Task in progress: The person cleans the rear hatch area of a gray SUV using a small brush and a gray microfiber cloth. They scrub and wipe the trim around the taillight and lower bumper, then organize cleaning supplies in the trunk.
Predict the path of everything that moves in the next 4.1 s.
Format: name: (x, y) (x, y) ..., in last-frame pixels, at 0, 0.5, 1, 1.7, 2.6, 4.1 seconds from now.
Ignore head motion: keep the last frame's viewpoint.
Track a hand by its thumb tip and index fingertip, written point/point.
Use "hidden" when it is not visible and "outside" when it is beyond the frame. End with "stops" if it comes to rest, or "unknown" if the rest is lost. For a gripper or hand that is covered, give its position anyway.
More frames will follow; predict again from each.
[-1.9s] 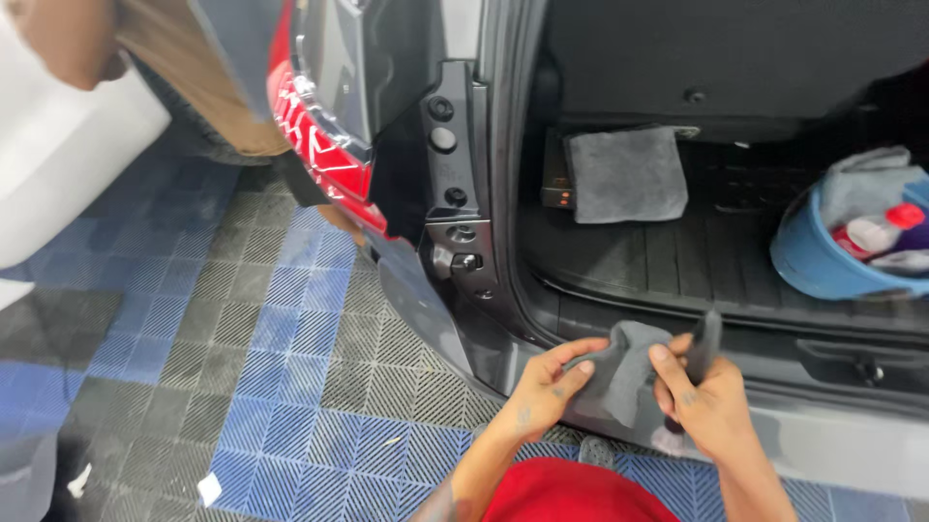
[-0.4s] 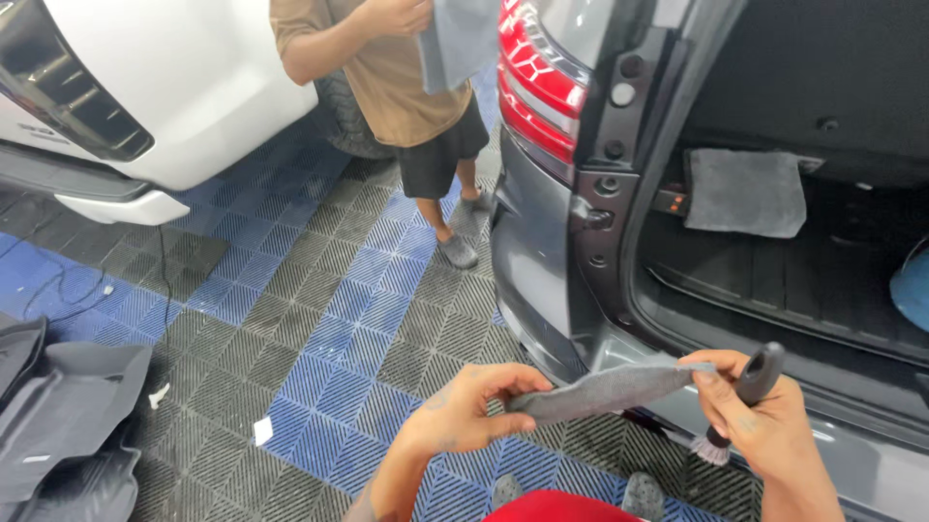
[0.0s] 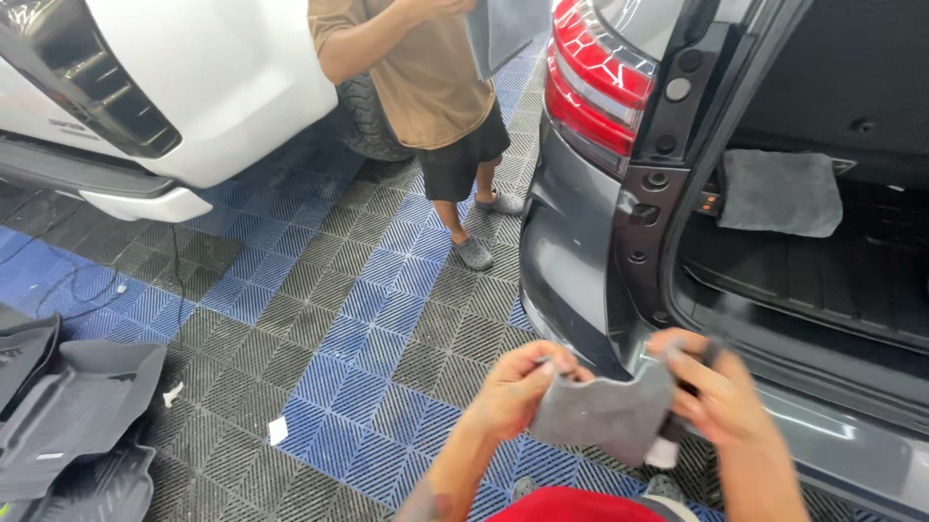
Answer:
small gray microfiber cloth: (602, 415) (612, 443) (604, 400) (579, 385) (575, 371) (627, 365)
black detailing brush with white bristles: (691, 391) (658, 374) (671, 370) (680, 393) (669, 345) (662, 409)
left hand: (557, 371)/(567, 372) (593, 431)/(594, 413) (588, 373)/(592, 361) (557, 361)/(558, 346) (530, 389)/(576, 386) (608, 376)/(610, 340)
right hand: (676, 359)/(659, 354) (632, 395)/(624, 393) (626, 362)/(627, 343) (618, 395)/(632, 392) (607, 350)/(619, 318) (672, 392)/(667, 392)

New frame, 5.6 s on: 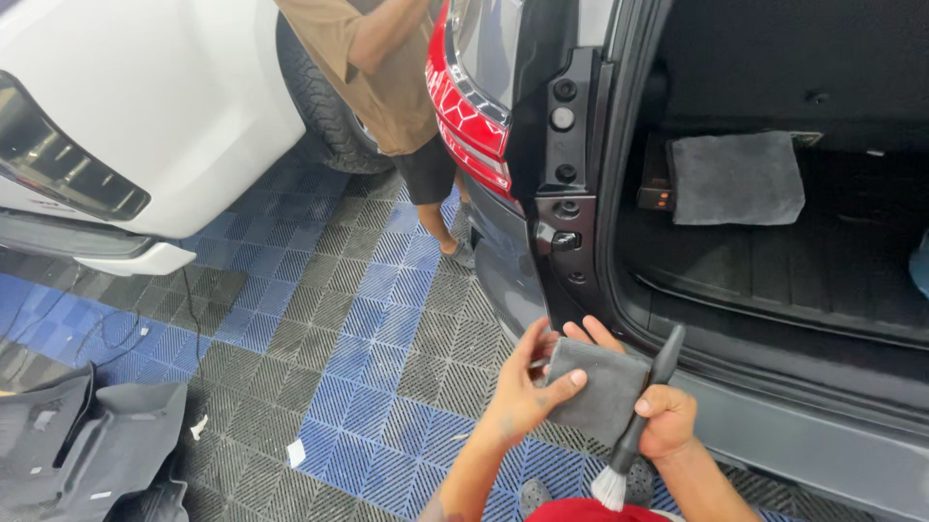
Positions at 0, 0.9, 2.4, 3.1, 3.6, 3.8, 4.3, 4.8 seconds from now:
small gray microfiber cloth: (598, 389) (633, 375) (574, 253) (576, 221) (638, 175) (616, 247) (612, 329) (590, 341)
black detailing brush with white bristles: (642, 412) (702, 368) (732, 363) (717, 365) (797, 341) (824, 327) (741, 288) (615, 298)
left hand: (578, 375)/(554, 329) (634, 368)/(649, 350) (585, 276)/(573, 235) (584, 259)/(566, 207) (629, 207)/(619, 138) (608, 282)/(614, 223) (618, 322)/(629, 307) (598, 339)/(610, 325)
right hand: (652, 408)/(583, 323) (665, 367)/(660, 352) (693, 332)/(687, 325) (682, 340)/(675, 332) (840, 320)/(762, 321) (848, 327)/(822, 321) (705, 259)/(713, 249) (609, 267)/(615, 252)

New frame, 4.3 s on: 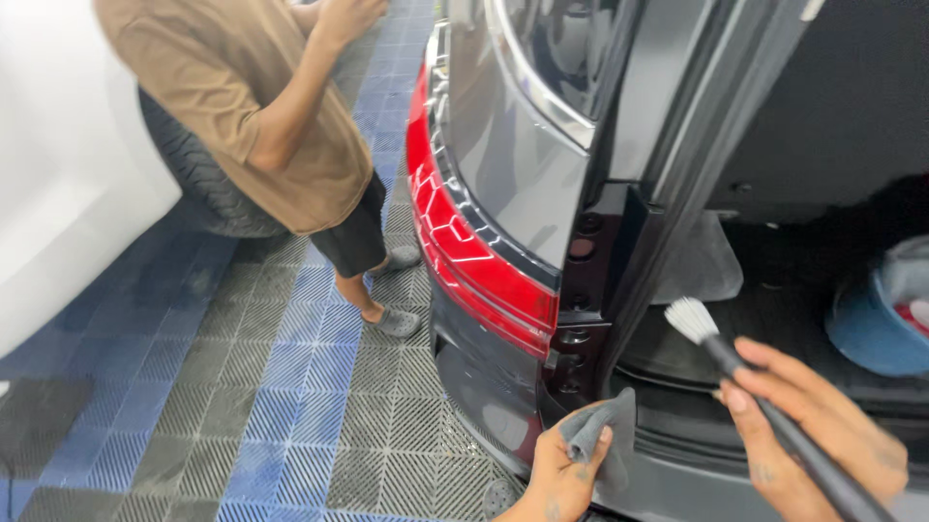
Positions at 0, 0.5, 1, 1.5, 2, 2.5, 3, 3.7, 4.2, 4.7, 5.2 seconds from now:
small gray microfiber cloth: (604, 432) (574, 440) (581, 446) (593, 451) (584, 439) (585, 436) (586, 442) (579, 434) (557, 443) (562, 440) (565, 435)
black detailing brush with white bristles: (777, 418) (632, 424) (661, 414) (629, 348) (574, 300) (584, 296) (587, 332) (620, 326) (541, 343) (552, 326) (598, 328)
left hand: (610, 426)/(614, 402) (584, 438)/(589, 417) (579, 436)/(590, 416) (587, 433)/(589, 414) (571, 427)/(572, 409) (575, 424)/(579, 407) (578, 428)/(583, 410) (561, 425)/(568, 404) (540, 431)/(540, 411) (545, 429)/(543, 408) (550, 425)/(552, 405)
right hand: (727, 383)/(734, 371) (615, 384)/(622, 370) (636, 360)/(643, 347) (601, 307)/(607, 295) (560, 280)/(569, 265) (567, 278)/(578, 268) (561, 332)/(567, 319) (585, 303)/(592, 288) (558, 330)/(539, 298) (569, 313)/(544, 283) (565, 299)/(566, 291)

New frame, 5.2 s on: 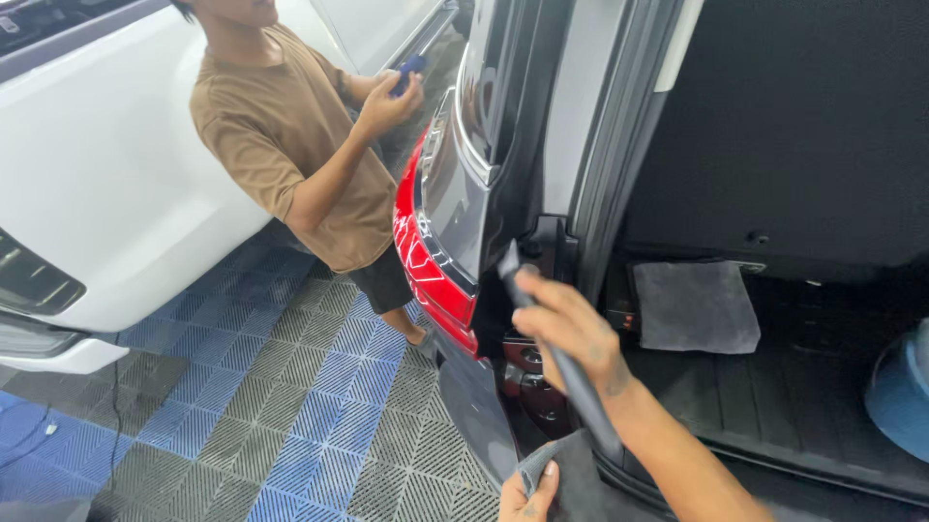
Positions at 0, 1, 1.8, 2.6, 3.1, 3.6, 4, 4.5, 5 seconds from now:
small gray microfiber cloth: (569, 476) (568, 461) (579, 464) (541, 487) (544, 499) (546, 512) (543, 507) (548, 517) (524, 446)
black detailing brush with white bristles: (560, 352) (616, 347) (610, 313) (637, 344) (567, 393) (588, 417) (605, 494) (612, 429) (689, 453)
left hand: (554, 462)/(560, 443) (561, 453)/(564, 435) (568, 457)/(573, 440) (521, 473)/(532, 455) (521, 483)/(538, 471) (534, 492)/(550, 481) (524, 484)/(539, 468) (531, 500)/(550, 494) (551, 474)/(531, 431)
right hand: (535, 323)/(530, 315) (566, 317)/(570, 301) (560, 300)/(562, 286) (579, 332)/(581, 316) (539, 383)/(544, 373) (556, 391)/(555, 382) (578, 493)/(576, 481) (570, 412)/(574, 402) (634, 442)/(633, 431)

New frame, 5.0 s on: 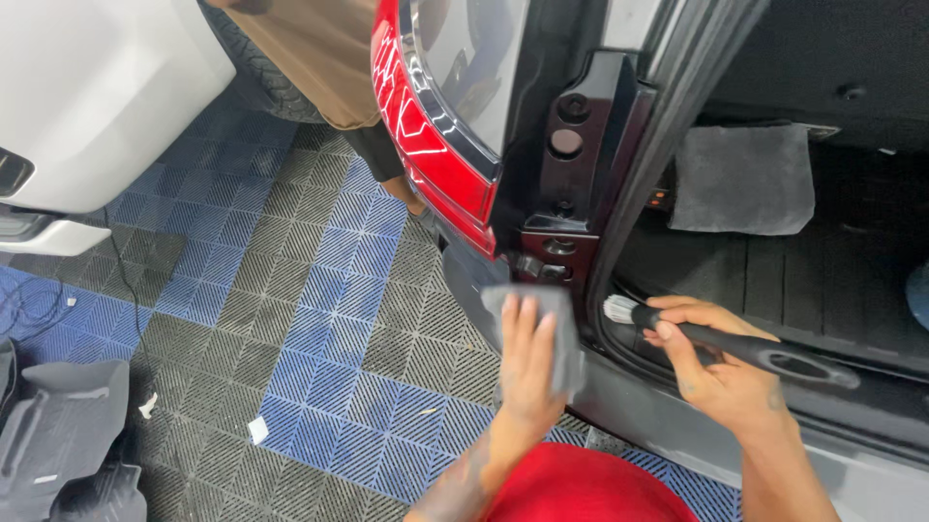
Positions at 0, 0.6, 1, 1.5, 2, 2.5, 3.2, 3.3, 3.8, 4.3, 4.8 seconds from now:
small gray microfiber cloth: (537, 331) (530, 285) (583, 356) (576, 379) (584, 373) (582, 385) (574, 400) (565, 404) (568, 403) (577, 399) (564, 312)
black detailing brush with white bristles: (723, 341) (762, 381) (603, 304) (611, 295) (660, 347) (638, 337) (607, 351) (602, 364) (590, 354) (622, 378) (724, 435)
left hand: (564, 356)/(546, 317) (557, 298)/(558, 263) (575, 374)/(565, 325) (586, 385)/(592, 367) (573, 365)/(585, 357) (571, 376)/(582, 365) (565, 391)/(574, 376) (556, 395)/(563, 379) (563, 397)/(572, 383) (568, 393)/(576, 378) (579, 337)/(574, 294)
right hand: (660, 328)/(661, 317) (700, 357)/(697, 349) (577, 292)/(575, 285) (579, 289)/(579, 282) (614, 344)/(609, 336) (587, 327)/(586, 321) (610, 349)/(589, 325) (615, 378)/(585, 347) (583, 346)/(570, 323) (596, 366)/(591, 357) (685, 425)/(680, 412)

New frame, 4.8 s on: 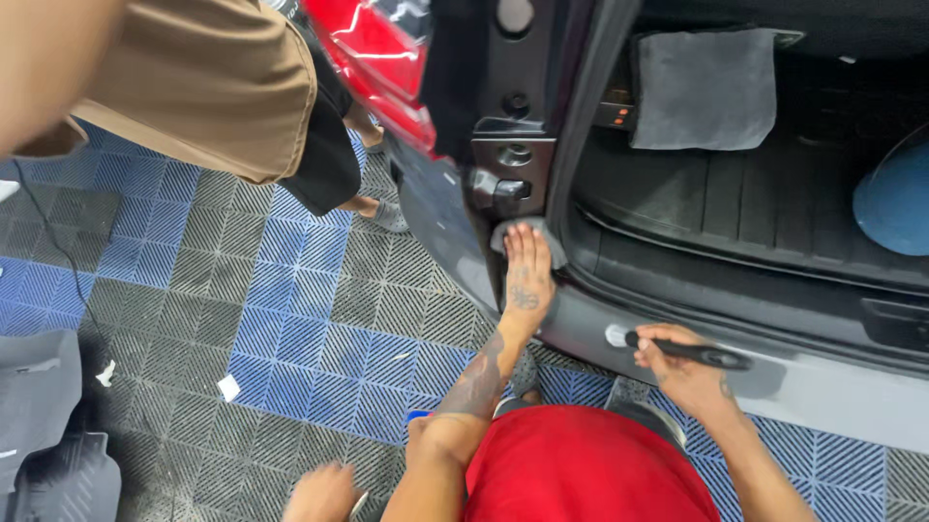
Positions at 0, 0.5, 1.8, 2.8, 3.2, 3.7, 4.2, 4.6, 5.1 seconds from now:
small gray microfiber cloth: (527, 241) (543, 291) (553, 314) (576, 310) (681, 344) (767, 358) (594, 259) (773, 323) (831, 341)
black detailing brush with white bristles: (678, 348) (710, 366) (599, 298) (723, 373) outside outside (831, 418) (894, 454) outside
left hand: (543, 266)/(536, 222) (569, 299)/(549, 260) (549, 319)/(544, 299) (579, 341)/(595, 293) (685, 376)/(717, 333) (764, 378)/(808, 357) (610, 302)/(628, 249) (769, 365)/(810, 322) (851, 379)/(865, 330)
right hand: (643, 342)/(639, 331) (679, 364)/(673, 353) (601, 301)/(593, 286) (705, 350)/(705, 336) outside outside (798, 377)/(818, 368) (855, 405)/(879, 397) outside

